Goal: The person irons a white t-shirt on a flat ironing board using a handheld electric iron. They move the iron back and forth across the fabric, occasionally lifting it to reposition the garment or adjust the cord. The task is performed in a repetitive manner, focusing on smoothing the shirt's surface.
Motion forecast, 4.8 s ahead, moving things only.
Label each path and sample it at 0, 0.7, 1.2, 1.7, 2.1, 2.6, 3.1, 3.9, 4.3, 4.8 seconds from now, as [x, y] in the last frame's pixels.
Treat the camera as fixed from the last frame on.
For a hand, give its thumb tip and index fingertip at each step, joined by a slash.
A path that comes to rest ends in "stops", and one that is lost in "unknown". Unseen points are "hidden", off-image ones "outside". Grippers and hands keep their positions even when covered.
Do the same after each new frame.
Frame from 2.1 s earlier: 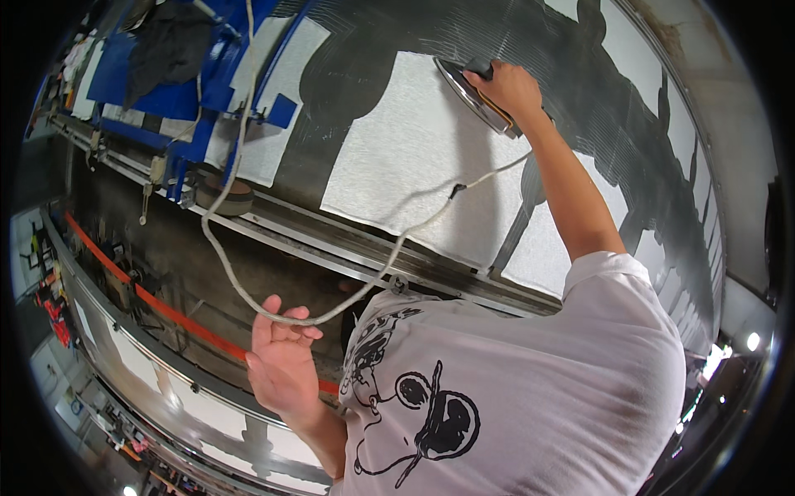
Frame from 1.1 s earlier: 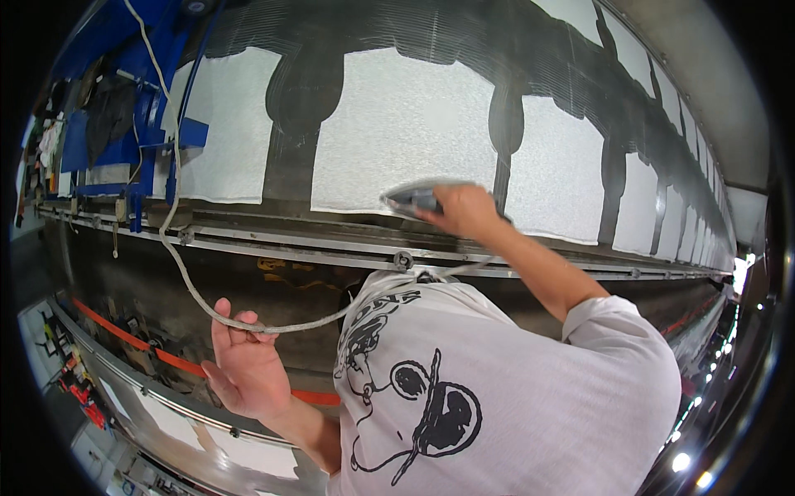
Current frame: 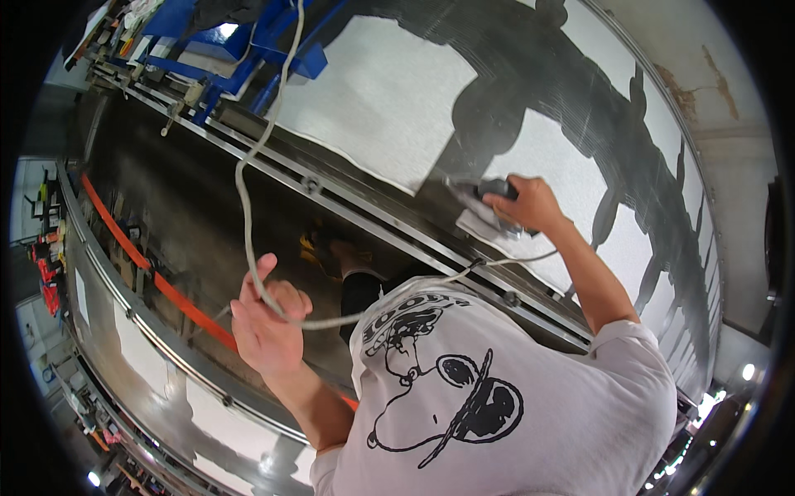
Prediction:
grey electric iron: [494, 205] [440, 59] [436, 52] [436, 72] [377, 157] [415, 47] [331, 131] [264, 18] [273, 59] [214, 148]
white power cord of the iron: [267, 298] [198, 194] [204, 148] [190, 162] [177, 164] [173, 166] [114, 157] [51, 115] [140, 20] outside
left hand: [226, 303]/[267, 252] [172, 203]/[216, 178] [179, 151]/[220, 135] [159, 159]/[200, 140] [147, 160]/[182, 136] [144, 160]/[176, 147] [103, 144]/[129, 124] unknown
right hand: [488, 199]/[511, 195] [425, 34]/[452, 33] [422, 32]/[452, 36] [421, 57]/[453, 60] [368, 157]/[402, 157] [395, 27]/[429, 33] [317, 134]/[352, 131] [273, 8]/[281, 19] [279, 51]/[285, 64] [231, 132]/[239, 128]

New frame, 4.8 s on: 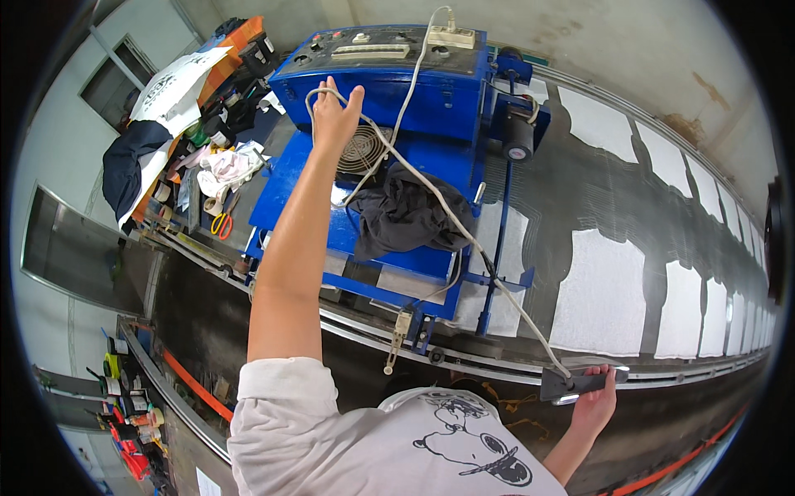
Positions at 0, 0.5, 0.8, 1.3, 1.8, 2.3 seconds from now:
grey electric iron: [581, 383] [607, 366] [586, 373] [555, 405] [499, 445] outside
white power cord of the iron: [366, 122] [365, 161] [296, 210] [128, 290] [144, 293] [181, 316]
left hand: [358, 87]/[325, 77] [377, 138]/[375, 117] [274, 147]/[303, 146] [107, 251]/[123, 244] [128, 278]/[143, 265] [159, 278]/[176, 284]
right hand: [615, 369]/[610, 364] [633, 369]/[631, 360] [619, 373]/[615, 369] [596, 415]/[592, 410] [538, 467]/[536, 460] outside

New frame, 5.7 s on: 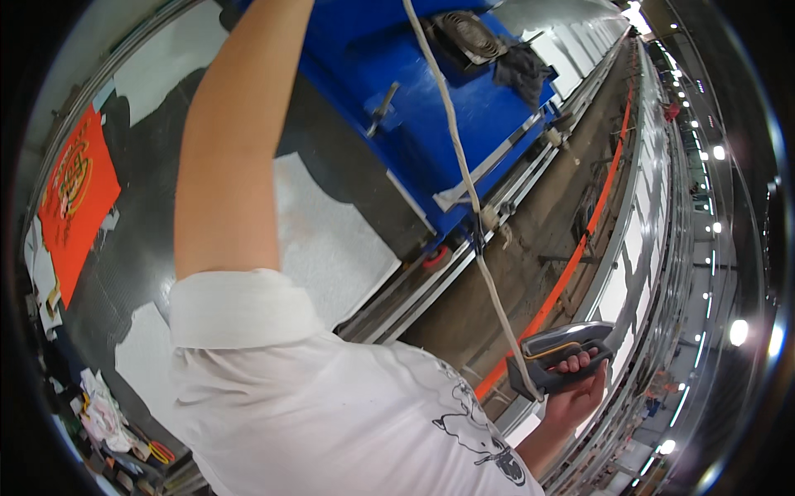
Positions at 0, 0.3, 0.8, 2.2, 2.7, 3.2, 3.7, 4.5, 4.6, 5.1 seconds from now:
grey electric iron: [562, 356] [528, 298] [260, 236] [272, 282] [244, 259] [301, 366] [153, 383] [122, 355] [122, 355] [130, 339]
white power cord of the iron: [466, 174] [248, 281] [311, 413] [423, 472] [401, 480] [465, 426] [245, 456] [110, 389] stops
left hand: outside [108, 105]/[200, 104] [353, 404]/[356, 381] [456, 445]/[450, 419] [442, 472]/[424, 443] [472, 456]/[467, 409] outside/[264, 467] [204, 445]/[203, 444] stops
right hand: [606, 364]/[596, 354] [532, 322]/[530, 316] [268, 235]/[278, 209] [266, 277]/[277, 242] [226, 248]/[242, 215] [305, 359]/[305, 332] [147, 357]/[145, 334] [119, 331]/[120, 312] [120, 331]/[120, 313] [129, 316]/[129, 293]

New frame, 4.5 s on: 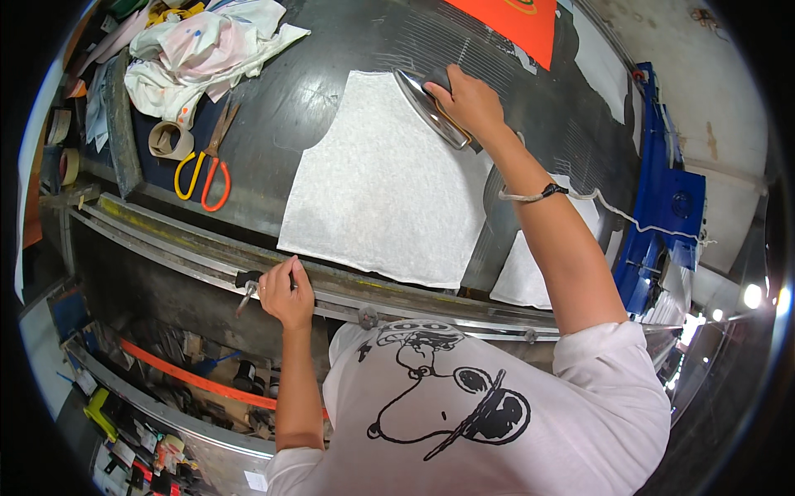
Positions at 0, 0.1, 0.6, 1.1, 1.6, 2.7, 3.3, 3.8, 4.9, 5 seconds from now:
grey electric iron: [437, 107] [437, 106] [463, 119] [417, 247] [415, 109] [572, 76] [598, 77] [609, 85] stops
left hand: [294, 261]/[292, 257] [294, 261]/[291, 257] [291, 261]/[291, 258] [293, 258]/[291, 254] [297, 259]/[295, 255] [276, 269]/[265, 251] [262, 265]/[250, 250] [285, 233]/[274, 214] [129, 328]/[136, 324] [134, 337]/[139, 333]
right hand: [429, 85]/[453, 84] [428, 85]/[452, 84] [459, 102]/[482, 99] [416, 254]/[435, 241] [404, 90]/[432, 91] [576, 75]/[574, 76] [573, 77]/[578, 87] [347, 253]/[344, 236] [75, 298]/[78, 286] [36, 284]/[40, 276]

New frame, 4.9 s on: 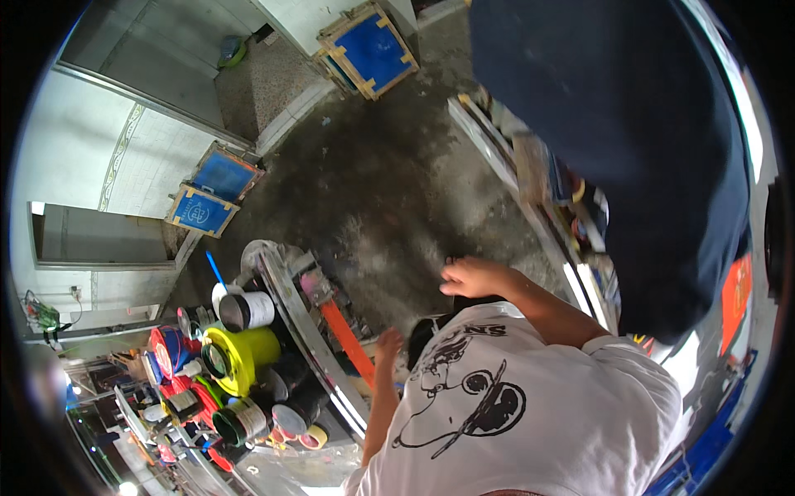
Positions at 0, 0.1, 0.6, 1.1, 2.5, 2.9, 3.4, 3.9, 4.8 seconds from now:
left hand: [394, 328]/[397, 327] [375, 331]/[379, 330] [329, 196]/[332, 201] [327, 25]/[331, 27] outside [626, 7]/[621, 4] [738, 122]/[735, 129] [713, 116]/[710, 109] [757, 223]/[754, 217]
right hand: [446, 290]/[452, 281] [415, 220]/[416, 214] [399, 83]/[401, 90] outside unknown

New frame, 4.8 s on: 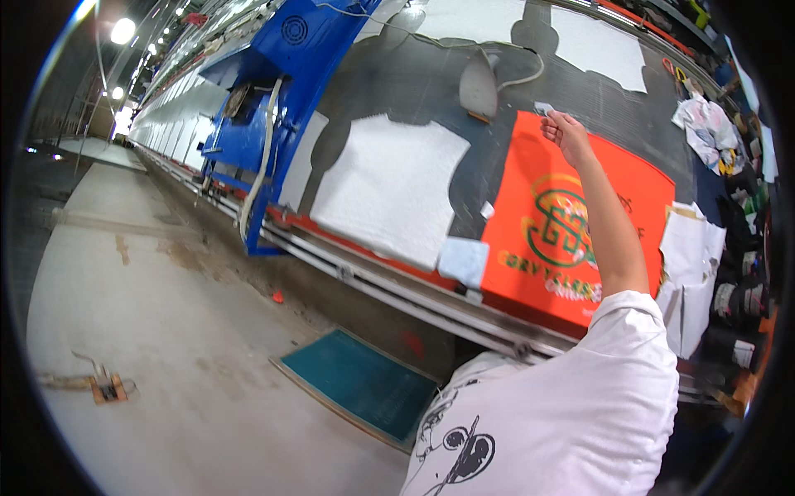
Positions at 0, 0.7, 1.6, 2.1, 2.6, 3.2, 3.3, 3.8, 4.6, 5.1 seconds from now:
grey electric iron: [479, 84] [507, 73] [571, 436] [463, 278] [480, 270] [506, 174] [501, 174] [493, 212] [403, 145] [402, 135]
white power cord of the iron: [435, 40] [435, 40] [396, 83] [334, 53] [357, 55] [347, 21] [315, 23] [228, 175] [228, 197] [190, 127]
left hand: [420, 424]/[428, 427] [334, 326]/[349, 328] [368, 44]/[395, 57] [313, 23]/[322, 23] [346, 35]/[353, 31] outside outside [217, 145]/[227, 143] [223, 180]/[237, 170] [169, 131]/[163, 113]
right hand: [554, 112]/[549, 112] [536, 70]/[529, 61] [564, 449]/[584, 417] [496, 296]/[495, 282] [503, 300]/[504, 297] [527, 187]/[531, 186] [526, 188]/[528, 187] [534, 228]/[541, 230] [405, 137]/[428, 132] [399, 129]/[422, 126]

